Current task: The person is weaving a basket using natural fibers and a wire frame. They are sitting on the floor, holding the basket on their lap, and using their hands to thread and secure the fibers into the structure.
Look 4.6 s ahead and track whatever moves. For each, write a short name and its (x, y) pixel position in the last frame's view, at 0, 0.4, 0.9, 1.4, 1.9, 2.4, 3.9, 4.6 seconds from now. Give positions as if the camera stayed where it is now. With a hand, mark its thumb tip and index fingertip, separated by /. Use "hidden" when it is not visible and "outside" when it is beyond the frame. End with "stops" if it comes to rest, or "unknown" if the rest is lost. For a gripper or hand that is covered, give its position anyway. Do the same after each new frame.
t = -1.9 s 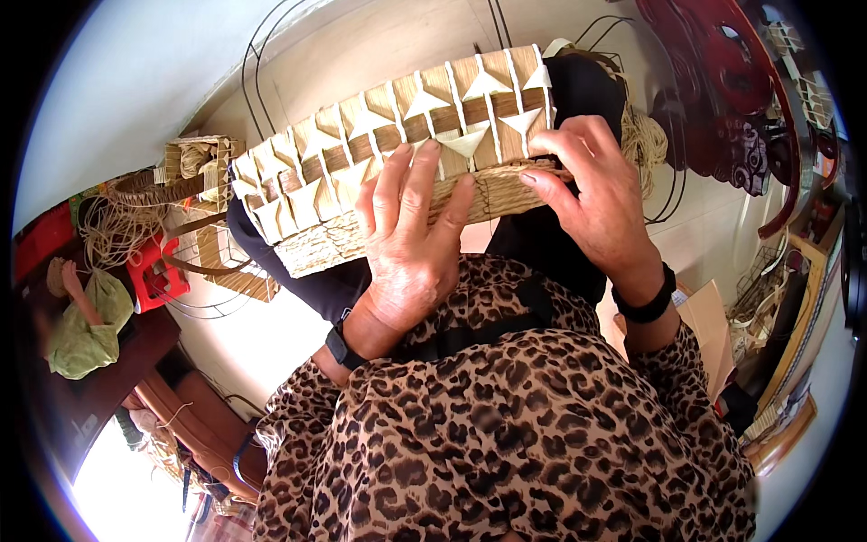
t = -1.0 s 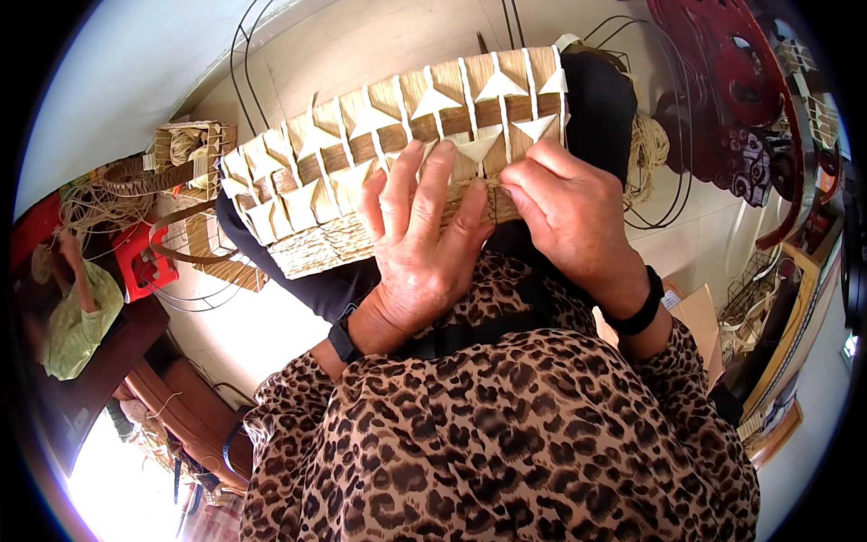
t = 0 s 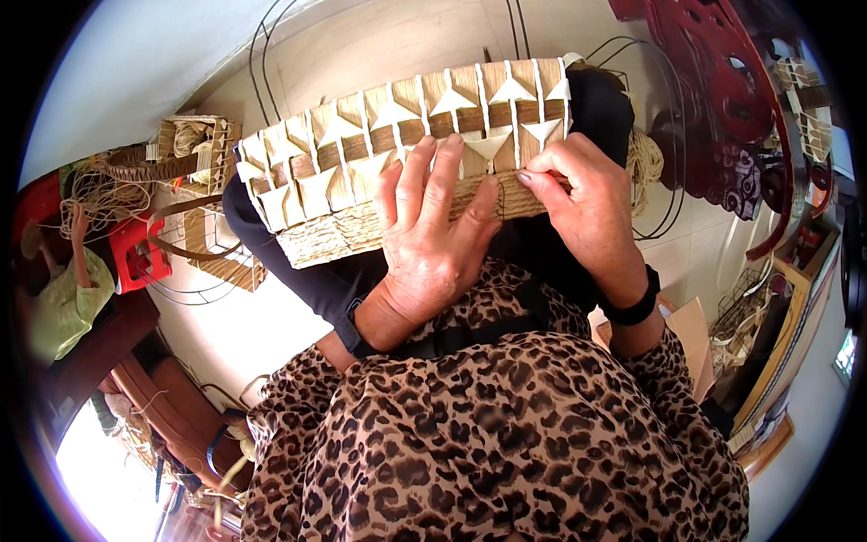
twisted straw fiber cord: (519, 173) (502, 179) (498, 178) (490, 178) (487, 175) (492, 182) (500, 175) (520, 182)
right hand: (533, 162)/(551, 162) (529, 205)/(525, 196) (519, 189)/(519, 182) (506, 181)/(507, 168) (524, 175)/(510, 161) (512, 174)/(512, 165) (507, 167)/(514, 170) (547, 180)/(544, 170)

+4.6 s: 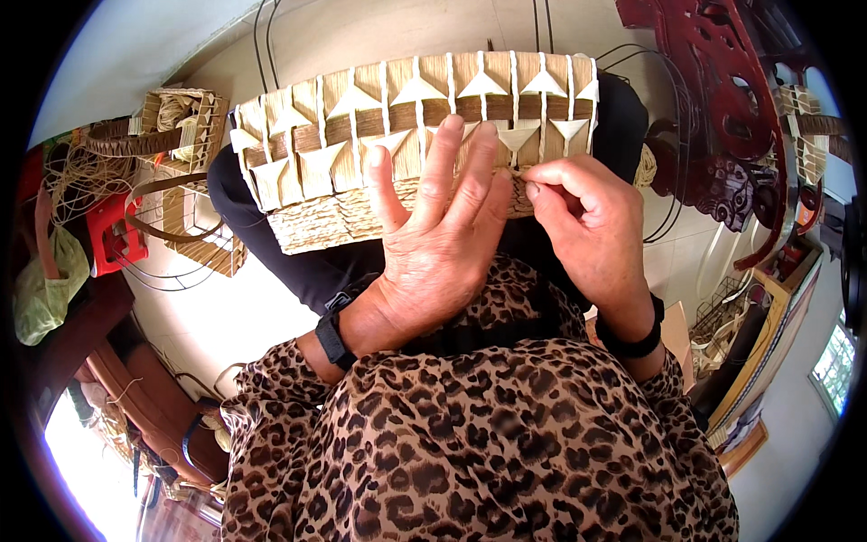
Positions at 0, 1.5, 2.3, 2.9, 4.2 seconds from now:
woven basket with triangle pattern: (415, 146) (417, 146) (405, 137) (402, 141) (420, 164)
twisted straw fiber cord: (523, 173) (540, 173) (585, 248) stops
left hand: (484, 198)/(503, 169) (482, 207)/(490, 185) (486, 190)/(493, 188) (456, 188)/(475, 101) (478, 226)/(482, 117)
right hand: (545, 174)/(544, 164) (553, 154)/(573, 158) (556, 131)/(583, 103) (545, 123)/(567, 86) (519, 105)/(504, 106)

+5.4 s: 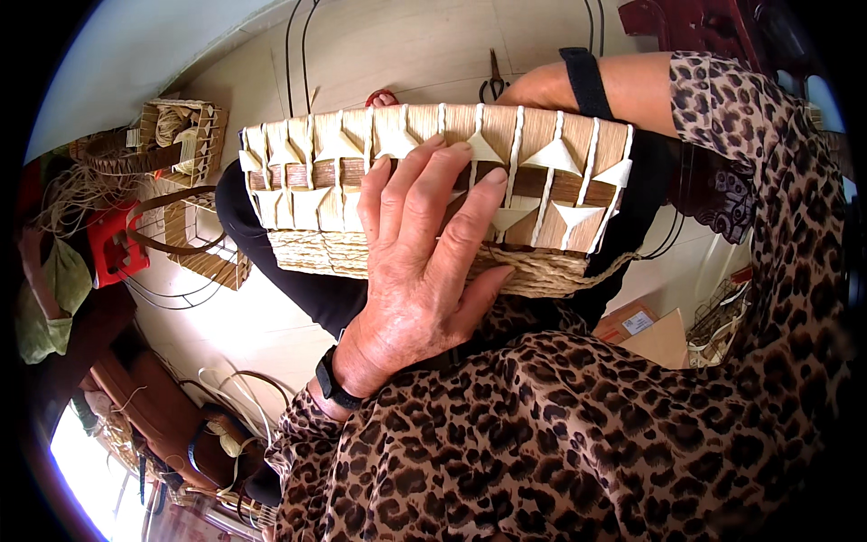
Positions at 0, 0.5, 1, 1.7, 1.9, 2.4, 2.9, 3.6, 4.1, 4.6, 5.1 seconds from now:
woven basket with triangle pattern: (429, 196) (428, 189) (421, 183) (423, 185) (423, 187) (426, 190) (426, 191) (427, 191) (426, 190) (424, 187) (423, 180)
left hand: (497, 260)/(508, 162) (494, 246)/(506, 174) (486, 252)/(515, 230) (492, 250)/(514, 232) (492, 249)/(513, 230) (496, 257)/(518, 238) (494, 261)/(520, 238) (512, 258)/(516, 238) (526, 247)/(522, 233) (532, 250)/(538, 229) (529, 234)/(532, 223)
right hand: (522, 116)/(527, 114) (459, 96)/(465, 98) (380, 57)/(380, 62) (413, 71)/(411, 77) (429, 74)/(427, 80) (442, 79)/(439, 84) (445, 84)/(442, 91) (446, 105)/(443, 112) (446, 125)/(443, 134) (445, 121)/(443, 130) (446, 133)/(444, 145)

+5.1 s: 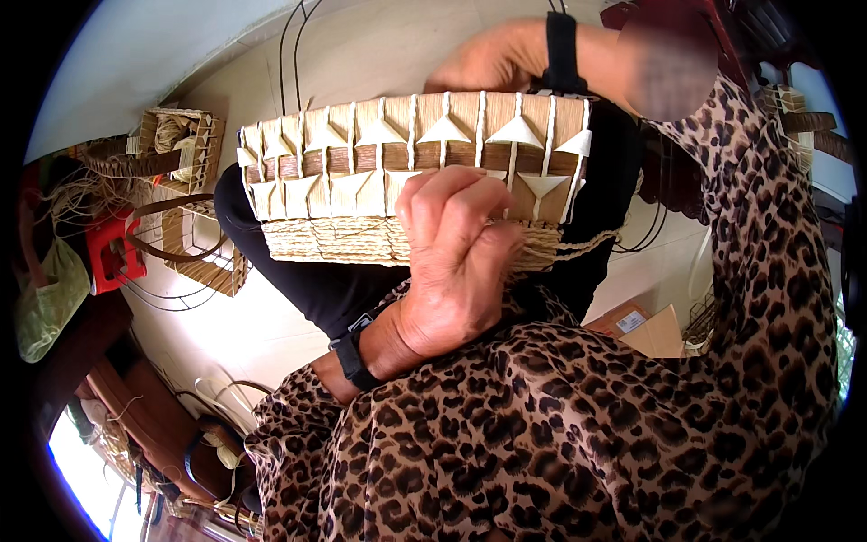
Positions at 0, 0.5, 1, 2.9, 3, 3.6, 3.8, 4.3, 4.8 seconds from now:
woven basket with triangle pattern: (413, 182) (408, 175) (420, 165) (423, 170) stops
twisted straw fiber cord: (566, 249) (566, 249) (505, 202) (528, 203) (528, 203) (526, 204) stops
left hand: (516, 231)/(518, 220) (491, 204)/(488, 194) (457, 207)/(464, 197) (437, 212)/(463, 194) (440, 216)/(472, 192) (423, 221)/(447, 200) (401, 219)/(417, 208) (443, 216)/(464, 198) (473, 247)/(493, 198)
right hand: (435, 139)/(434, 151) (532, 203)/(550, 176) (526, 196)/(533, 185) (540, 197)/(563, 199) (540, 196)/(563, 199) (539, 195)/(564, 203) (538, 195)/(562, 202) (539, 202)/(557, 201) (535, 200)/(554, 204)

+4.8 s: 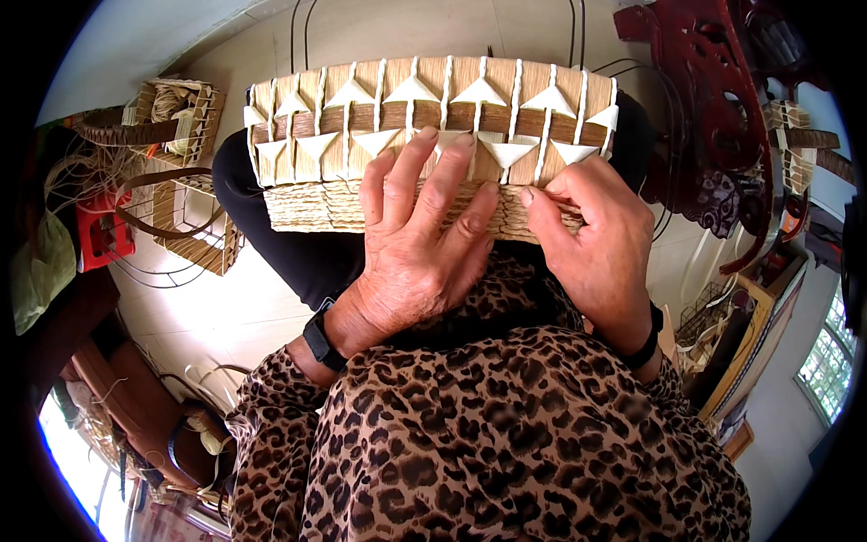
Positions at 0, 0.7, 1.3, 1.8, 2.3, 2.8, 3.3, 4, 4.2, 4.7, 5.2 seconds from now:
twisted straw fiber cord: (528, 188) (544, 185) (545, 182) (544, 180) (572, 189) (571, 189) (561, 183) (555, 188) (560, 189) (542, 174) (541, 177)
left hand: (475, 227)/(500, 176) (479, 214)/(502, 178) (477, 214)/(498, 186) (488, 220)/(522, 182) (507, 219)/(531, 178) (504, 219)/(536, 176) (455, 192)/(468, 179) (443, 208)/(454, 199) (445, 210)/(455, 201) (505, 192)/(521, 164) (531, 177)/(536, 168)
right hand: (542, 181)/(562, 185) (561, 175)/(569, 180) (560, 171)/(570, 178) (561, 173)/(570, 178) (588, 175)/(595, 182) (588, 174)/(596, 175) (563, 175)/(582, 167) (561, 182)/(584, 184) (563, 180)/(585, 189) (553, 170)/(572, 175) (550, 172)/(564, 174)

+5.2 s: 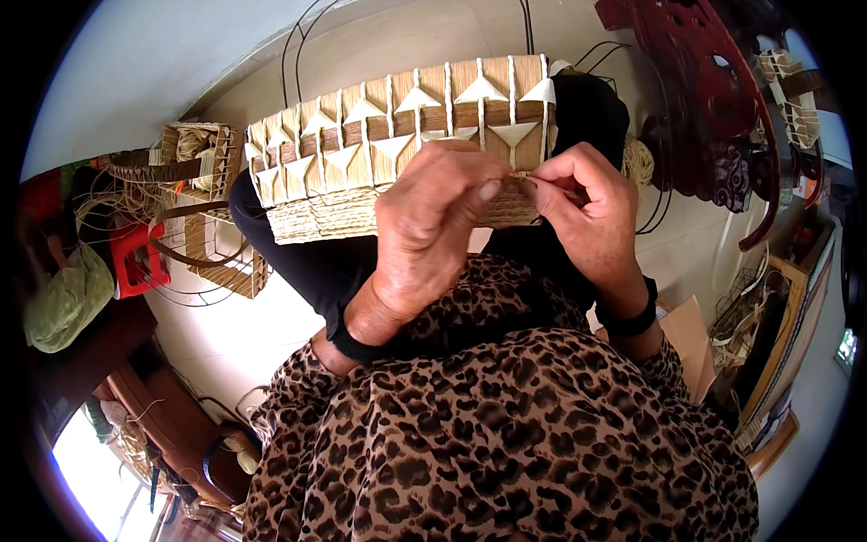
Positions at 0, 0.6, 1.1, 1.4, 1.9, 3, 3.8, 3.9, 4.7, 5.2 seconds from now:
woven basket with triangle pattern: (402, 149) (384, 154) (387, 151) (390, 153) (389, 156) (362, 159) stops
twisted straw fiber cord: (524, 175) (508, 182) (522, 176) (530, 176) (532, 182) (488, 219) (482, 185) (483, 184) (522, 154) (531, 170)
left hand: (510, 176)/(511, 166) (441, 157)/(448, 156) (382, 163)/(374, 112) (444, 172)/(449, 148) (424, 165)/(444, 166) (455, 236)/(445, 185) (454, 185)/(465, 175) (456, 182)/(465, 174) (463, 179)/(476, 167) (472, 186)/(487, 171)
right hand: (537, 169)/(551, 168) (513, 178)/(533, 177) (529, 171)/(544, 171) (537, 171)/(552, 170) (547, 172)/(559, 171) (516, 213)/(517, 202) (515, 176)/(523, 168) (517, 170)/(526, 164) (515, 182)/(516, 168) (518, 198)/(526, 203)

